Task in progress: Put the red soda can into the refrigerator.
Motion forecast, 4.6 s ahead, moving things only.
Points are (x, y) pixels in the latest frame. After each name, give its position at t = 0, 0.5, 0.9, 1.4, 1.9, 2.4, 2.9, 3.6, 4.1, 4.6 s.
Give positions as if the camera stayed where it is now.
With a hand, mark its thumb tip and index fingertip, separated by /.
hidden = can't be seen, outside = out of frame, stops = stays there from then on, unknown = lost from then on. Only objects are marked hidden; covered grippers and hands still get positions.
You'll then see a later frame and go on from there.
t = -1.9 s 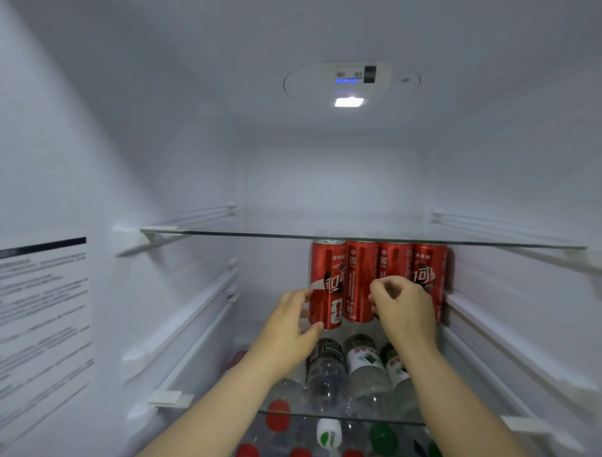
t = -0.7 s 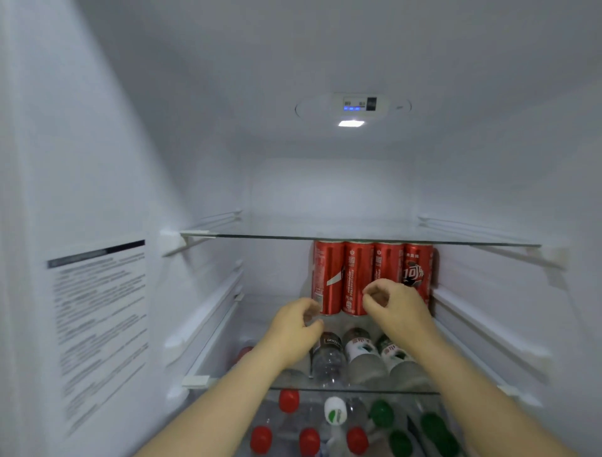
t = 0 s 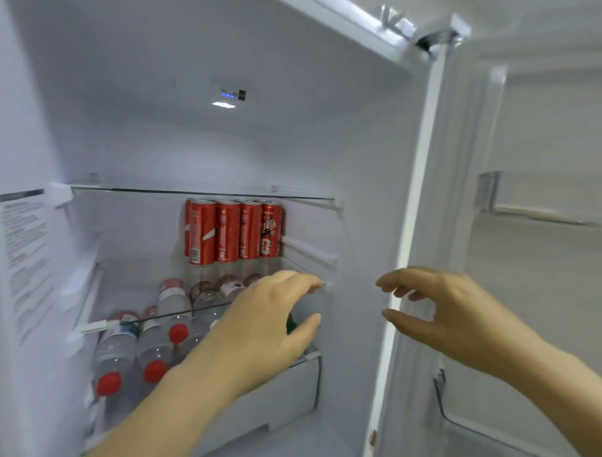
left hand: (325, 306)/(334, 271) outside unknown
right hand: (382, 316)/(371, 288) outside unknown

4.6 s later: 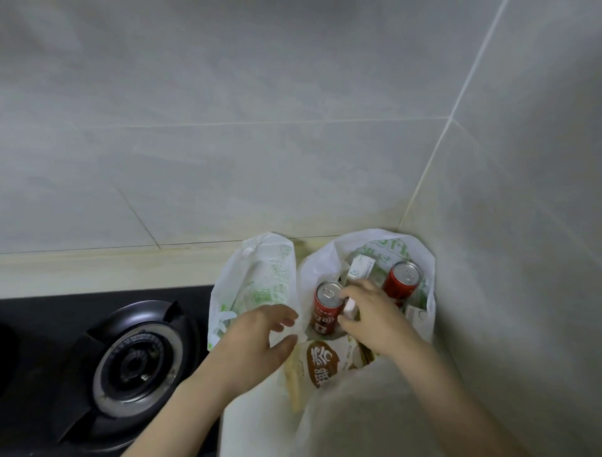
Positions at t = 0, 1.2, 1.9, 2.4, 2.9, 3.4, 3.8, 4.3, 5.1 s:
red soda can: (326, 308) (335, 299) (313, 289) (169, 303) hidden hidden hidden hidden hidden
red soda can: (400, 284) (395, 284) (393, 270) (389, 254) hidden hidden hidden hidden hidden
left hand: (298, 332)/(302, 312) (345, 309)/(341, 284) (329, 303)/(313, 266) (210, 237)/(193, 201) unknown
right hand: (338, 314)/(335, 287) (386, 285)/(402, 256) (378, 275)/(404, 240) (359, 211)/(421, 140) unknown

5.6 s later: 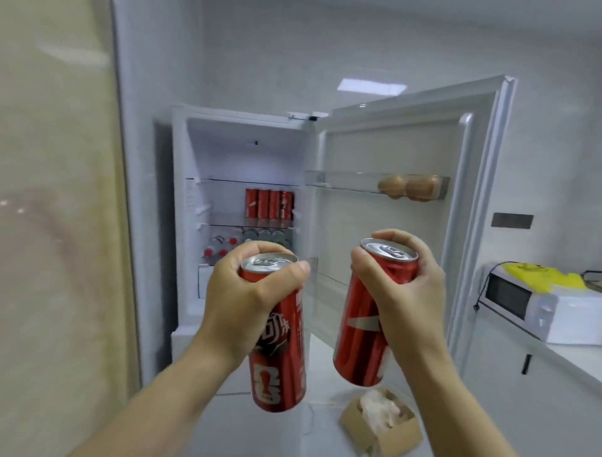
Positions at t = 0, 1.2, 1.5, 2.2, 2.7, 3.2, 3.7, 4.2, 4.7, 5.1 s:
red soda can: (274, 332) (215, 234) (215, 227) (205, 209) (221, 201) (229, 201) (230, 199) (235, 203) (237, 199) (240, 200)
red soda can: (373, 312) (263, 231) (258, 228) (238, 212) (249, 206) (253, 206) (252, 206) (257, 205) stops
left hand: (307, 275)/(297, 258) (229, 215)/(225, 212) (227, 212)/(225, 209) (220, 197)/(214, 196) (232, 189)/(227, 188) (238, 191)/(234, 190) (239, 196)/(235, 193) (239, 210)/(232, 202) (242, 212)/(240, 210) (244, 215)/(242, 208)
right hand: (353, 259)/(369, 240) (254, 209)/(265, 202) (251, 209)/(258, 203) (234, 198)/(240, 193) (245, 191)/(251, 186) (248, 193)/(254, 189) (247, 195)/(254, 189) (251, 194)/(260, 188) stops

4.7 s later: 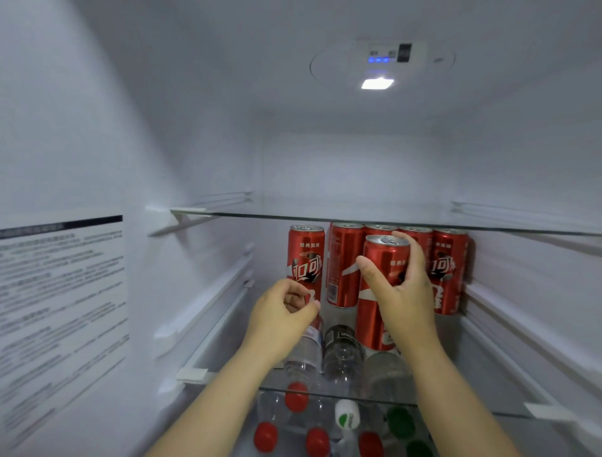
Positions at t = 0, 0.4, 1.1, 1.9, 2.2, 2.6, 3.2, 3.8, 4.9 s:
red soda can: (305, 269) (312, 259) (313, 252) (313, 252) (313, 252) (313, 252) (313, 252) (313, 252) hidden
red soda can: (381, 293) (381, 292) (380, 291) (331, 276) (310, 266) (313, 262) (312, 262) (312, 262) hidden
left hand: (319, 301)/(311, 294) (323, 299)/(314, 272) (355, 312)/(350, 288) (337, 311)/(323, 282) (320, 295)/(292, 276) (307, 287)/(294, 280) (303, 291)/(291, 275) (329, 415)/(328, 366) unknown
right hand: (360, 260)/(391, 230) (360, 260)/(389, 231) (388, 249)/(394, 246) (390, 261)/(387, 262) (370, 289)/(376, 281) (362, 305)/(366, 294) (359, 313)/(362, 299) (410, 411)/(410, 382) unknown

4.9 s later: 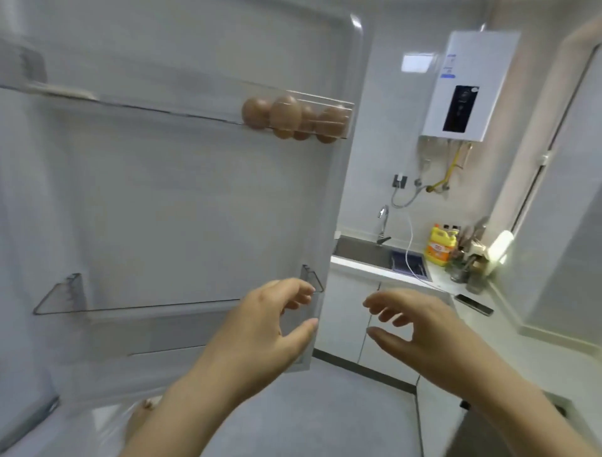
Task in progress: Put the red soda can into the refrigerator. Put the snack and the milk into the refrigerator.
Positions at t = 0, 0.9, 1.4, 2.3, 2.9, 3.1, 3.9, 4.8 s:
left hand: (319, 317)/(320, 289) outside unknown
right hand: (367, 331)/(359, 308) outside unknown

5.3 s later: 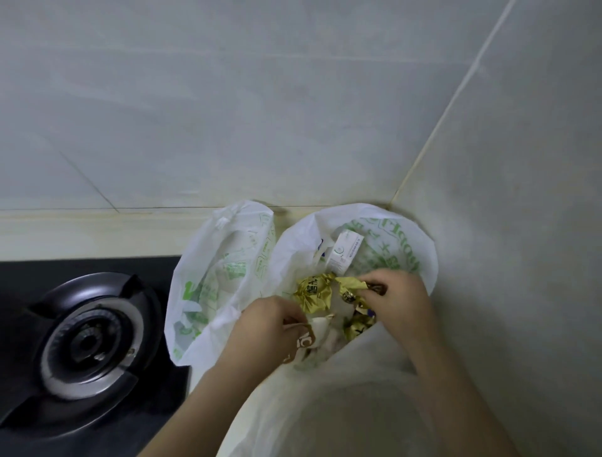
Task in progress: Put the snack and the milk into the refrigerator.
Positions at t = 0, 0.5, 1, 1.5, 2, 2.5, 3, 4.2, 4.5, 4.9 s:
white and brown coconut milk pouch: (303, 343) (260, 380) outside hidden hidden hidden hidden hidden hidden hidden
gold foil snack packet: (352, 288) (353, 325) outside hidden hidden hidden hidden hidden hidden hidden
left hand: (304, 324)/(310, 322) (251, 354)/(255, 362) unknown
right hand: (358, 288)/(350, 285) (364, 321)/(350, 339) unknown

